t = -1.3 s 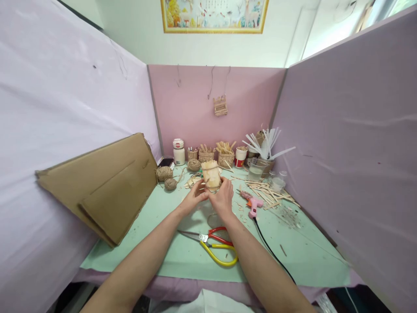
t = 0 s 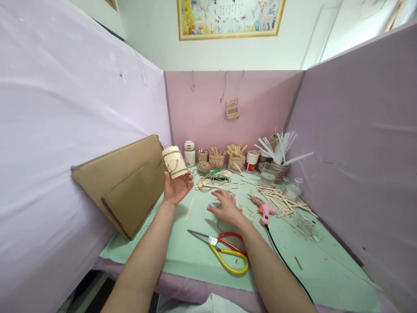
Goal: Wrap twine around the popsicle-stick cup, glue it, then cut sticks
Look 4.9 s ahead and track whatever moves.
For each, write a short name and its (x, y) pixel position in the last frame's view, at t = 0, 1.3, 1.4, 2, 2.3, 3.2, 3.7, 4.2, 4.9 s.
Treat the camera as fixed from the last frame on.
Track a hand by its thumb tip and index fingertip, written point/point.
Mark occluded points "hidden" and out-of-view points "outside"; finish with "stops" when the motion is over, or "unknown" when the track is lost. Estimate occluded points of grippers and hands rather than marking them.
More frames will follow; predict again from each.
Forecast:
twine-wrapped popsicle-stick cup: (175, 163) (218, 184) (219, 187) (232, 178) (219, 185) (214, 184) (226, 171) (248, 158) (248, 163)
left hand: (165, 169)/(185, 168) (219, 199)/(209, 183) (219, 200)/(210, 183) (205, 184)/(208, 190) (206, 182)/(207, 178) (203, 180)/(214, 183) (200, 179)/(211, 184) (216, 191)/(215, 192) (216, 195)/(217, 195)
right hand: (210, 206)/(211, 193) (223, 185)/(234, 177) (224, 184)/(235, 178) (239, 180)/(246, 173) (227, 185)/(235, 173) (225, 182)/(234, 175) (224, 167)/(234, 156) (247, 158)/(256, 142) (245, 162)/(249, 159)

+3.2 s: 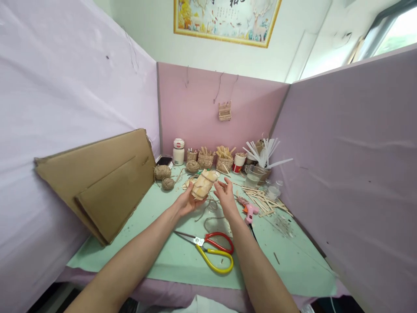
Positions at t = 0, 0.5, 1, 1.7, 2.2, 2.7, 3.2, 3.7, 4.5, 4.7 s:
twine-wrapped popsicle-stick cup: (204, 184) (216, 172) (237, 160) (236, 165) (236, 164) (234, 169) stops
thin wooden stick: hidden hidden hidden hidden hidden hidden hidden (200, 194) (199, 186) (194, 183)
left hand: (193, 180)/(203, 183) (190, 178)/(200, 184) (206, 192)/(204, 192) (206, 195)/(206, 196) (205, 195)/(206, 196) (205, 193)/(205, 194) (204, 189)/(203, 195) (204, 190)/(203, 195) (199, 188)/(201, 187) (192, 182)/(190, 182)
right hand: (215, 182)/(223, 176) (215, 167)/(224, 157) (236, 160)/(245, 145) (233, 163)/(237, 161) (235, 163)/(238, 161) (238, 159)/(241, 156) (232, 163)/(233, 160) (235, 166)/(236, 163) (226, 179)/(224, 179) (221, 240)/(220, 241)

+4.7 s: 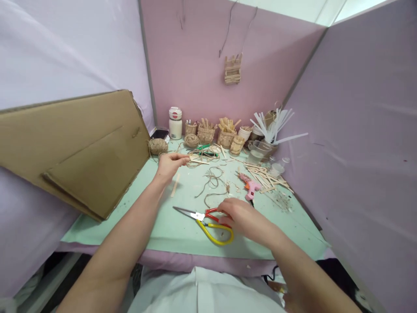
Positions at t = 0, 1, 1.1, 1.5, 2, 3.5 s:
red and yellow scissors: (208, 222) (159, 188) (153, 186) (145, 180) (142, 183) (142, 183)
small clear plastic bottle: (279, 169) (279, 169) (279, 169) (279, 169) (279, 169) (209, 174)
right hand: (221, 217)/(220, 218) (158, 196)/(160, 198) (152, 199)/(152, 197) (214, 172)/(211, 171) (291, 159)/(294, 152) (223, 168)/(221, 162)

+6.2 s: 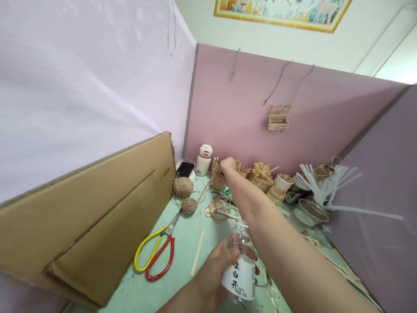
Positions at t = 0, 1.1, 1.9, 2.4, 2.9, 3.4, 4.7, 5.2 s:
small clear plastic bottle: (240, 268) (234, 251) (215, 237) (206, 229) (241, 276) (242, 275) (241, 276) (233, 270)
pink craft knife: hidden (279, 307) (251, 252) (236, 196) (271, 293) (265, 305) (257, 295) (256, 300)
loose piece of twine: outside outside (247, 279) (224, 217) (217, 217) stops
left hand: (240, 249)/(247, 243) (247, 251)/(240, 234) (226, 240)/(218, 220) (217, 233)/(211, 213) (242, 298)/(236, 259) (242, 293)/(236, 262) (240, 293)/(236, 265) (232, 294)/(233, 259)

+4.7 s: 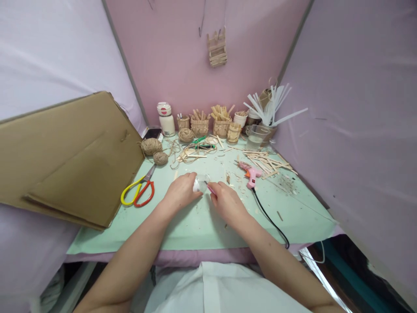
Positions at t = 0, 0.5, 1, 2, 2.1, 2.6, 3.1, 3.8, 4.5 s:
small clear plastic bottle: (201, 183) (194, 182) (195, 182) (198, 183) (199, 183) (201, 185) (202, 185) (194, 170) (155, 156)
pink craft knife: (211, 188) (210, 190) (212, 188) (212, 186) (212, 186) (215, 186) (216, 186) (295, 150) (217, 140)
left hand: (200, 191)/(197, 179) (194, 192)/(195, 177) (194, 194)/(194, 172) (202, 189)/(202, 173) (202, 189)/(202, 174) (204, 189)/(204, 174) (204, 190)/(204, 175) (191, 164)/(195, 160) (157, 154)/(151, 150)
right hand: (214, 193)/(208, 188) (213, 193)/(206, 190) (213, 191)/(207, 184) (213, 189)/(208, 182) (214, 188)/(208, 183) (217, 188)/(211, 185) (218, 188)/(213, 185) (291, 158)/(289, 160) (213, 145)/(216, 143)

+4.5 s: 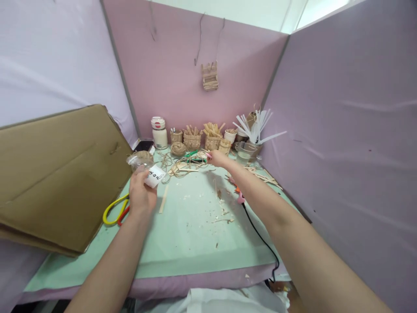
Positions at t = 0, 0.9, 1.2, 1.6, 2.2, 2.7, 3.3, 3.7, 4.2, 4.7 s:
small clear plastic bottle: (147, 171) (131, 170) (132, 171) (138, 171) (168, 171) (196, 183) (198, 185) stops
pink craft knife: (209, 156) (168, 176) (170, 174) (181, 165) (203, 167) (222, 178) (221, 180) (219, 178) stops
wooden popsicle stick: hidden hidden hidden (182, 182) (196, 174) (206, 187) (203, 194) (204, 190) stops
left hand: (150, 170)/(143, 165) (127, 170)/(123, 166) (130, 169)/(125, 166) (137, 168)/(130, 164) (169, 165)/(165, 160) (199, 183)/(197, 172) (202, 192)/(201, 174) (202, 193)/(201, 174) (204, 199)/(204, 176) (205, 197)/(203, 176)
right hand: (206, 160)/(208, 158) (168, 188)/(169, 181) (168, 182)/(171, 178) (176, 173)/(175, 172) (190, 159)/(193, 162) (209, 172)/(212, 174) (208, 180)/(209, 181) (207, 181)/(208, 183) (207, 185)/(206, 185) (207, 186)/(207, 185)

